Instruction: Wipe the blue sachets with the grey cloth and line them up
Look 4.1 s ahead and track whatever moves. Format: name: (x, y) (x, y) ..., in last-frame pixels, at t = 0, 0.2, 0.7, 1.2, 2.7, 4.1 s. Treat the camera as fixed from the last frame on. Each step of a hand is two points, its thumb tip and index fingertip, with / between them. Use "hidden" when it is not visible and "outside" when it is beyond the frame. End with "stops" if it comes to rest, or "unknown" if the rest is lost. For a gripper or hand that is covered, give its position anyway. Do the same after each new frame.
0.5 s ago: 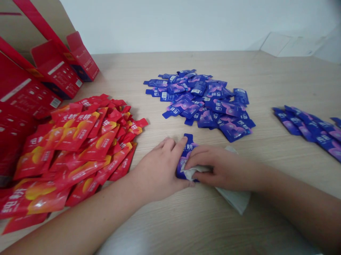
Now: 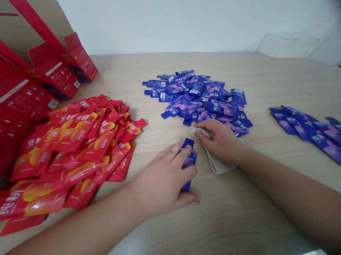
grey cloth: (217, 160) (217, 160) (219, 164) (223, 199) (227, 196) (221, 181)
blue sachet: (188, 161) (189, 152) (177, 154) (186, 169) (186, 162) (187, 164)
left hand: (195, 196)/(193, 171) (179, 171)/(191, 160) (191, 179)/(177, 136) (197, 206)/(188, 143) (193, 197)/(187, 141) (195, 191)/(187, 142)
right hand: (197, 133)/(193, 129) (200, 131)/(197, 126) (202, 135)/(199, 129) (188, 174)/(178, 171) (192, 186)/(186, 185) (188, 160)/(185, 157)

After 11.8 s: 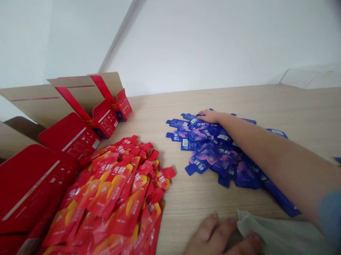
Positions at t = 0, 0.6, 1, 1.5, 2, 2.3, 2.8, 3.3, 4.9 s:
blue sachet: hidden hidden hidden (222, 180) (219, 217) (227, 223) (233, 231) (239, 237) (239, 236)
pile of blue sachets: (221, 149) (221, 149) (221, 149) (221, 149) (231, 145) (229, 144) (230, 140) (227, 144) (218, 139)
right hand: (199, 119)/(198, 115) (201, 121)/(201, 117) (203, 116)/(205, 112) (227, 174)/(220, 160) (187, 162)/(182, 146) (181, 158)/(178, 143) (192, 148)/(189, 136) (225, 166)/(219, 143) (252, 130)/(248, 124)

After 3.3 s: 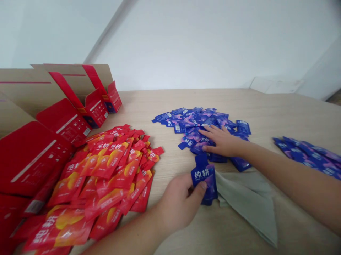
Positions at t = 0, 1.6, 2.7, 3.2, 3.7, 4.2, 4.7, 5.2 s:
grey cloth: (249, 198) (249, 198) (226, 199) (226, 186) (229, 200) (225, 186) (227, 196) (230, 189)
blue sachet: (204, 181) (204, 181) (202, 190) (201, 188) (198, 187) (200, 187) stops
pile of blue sachets: (205, 132) (199, 129) stops
left hand: (207, 183)/(212, 189) (208, 183)/(210, 192) (212, 223)/(199, 166) (213, 225)/(194, 164) (208, 216)/(194, 164) (208, 214)/(192, 163) (202, 209)/(195, 165) (208, 214)/(193, 163)
right hand: (202, 146)/(198, 130) (223, 120)/(221, 116) (209, 199)/(201, 203) (206, 169)/(198, 162) (203, 206)/(199, 204) (201, 174)/(197, 174) (204, 207)/(199, 207) (200, 185)/(199, 189)

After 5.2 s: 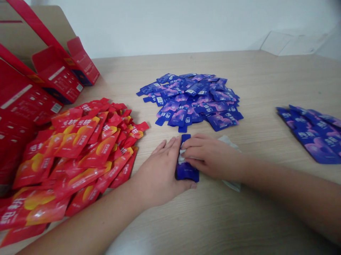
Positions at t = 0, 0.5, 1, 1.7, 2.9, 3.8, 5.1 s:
grey cloth: (220, 161) (216, 169) (220, 162) (217, 170) (218, 168) (214, 168) (218, 169)
left hand: (194, 186)/(181, 139) (194, 186)/(184, 140) (194, 185)/(184, 140) (192, 180)/(183, 139) (192, 190)/(181, 140) (195, 190)/(183, 140) (196, 193)/(186, 141)
right hand: (186, 161)/(185, 165) (195, 166)/(187, 162) (190, 159)/(185, 161) (193, 174)/(187, 177) (191, 184)/(185, 185) (195, 183)/(188, 185) (197, 181)/(187, 186)

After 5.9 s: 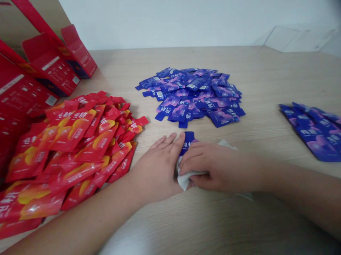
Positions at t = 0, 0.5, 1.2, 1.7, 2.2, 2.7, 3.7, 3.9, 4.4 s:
grey cloth: (214, 169) (224, 154) (226, 160) (220, 157) (223, 149) (226, 144) (222, 149) (221, 153) (219, 149)
blue sachet: (186, 155) (192, 159) (191, 159) (186, 156) (191, 157) (191, 157) (192, 157) (192, 156) (192, 149)
left hand: (194, 183)/(185, 137) (195, 183)/(184, 135) (195, 182)/(185, 136) (193, 183)/(183, 136) (192, 180)/(183, 136) (191, 178)/(184, 136) (191, 180)/(187, 133) (199, 189)/(201, 159) (183, 160)/(191, 153)
right hand: (192, 178)/(184, 183) (194, 143)/(186, 141) (192, 153)/(189, 144) (194, 171)/(188, 176) (195, 147)/(188, 144) (197, 155)/(194, 158) (192, 145)/(186, 142) (197, 133)/(194, 130) (204, 123)/(203, 115)

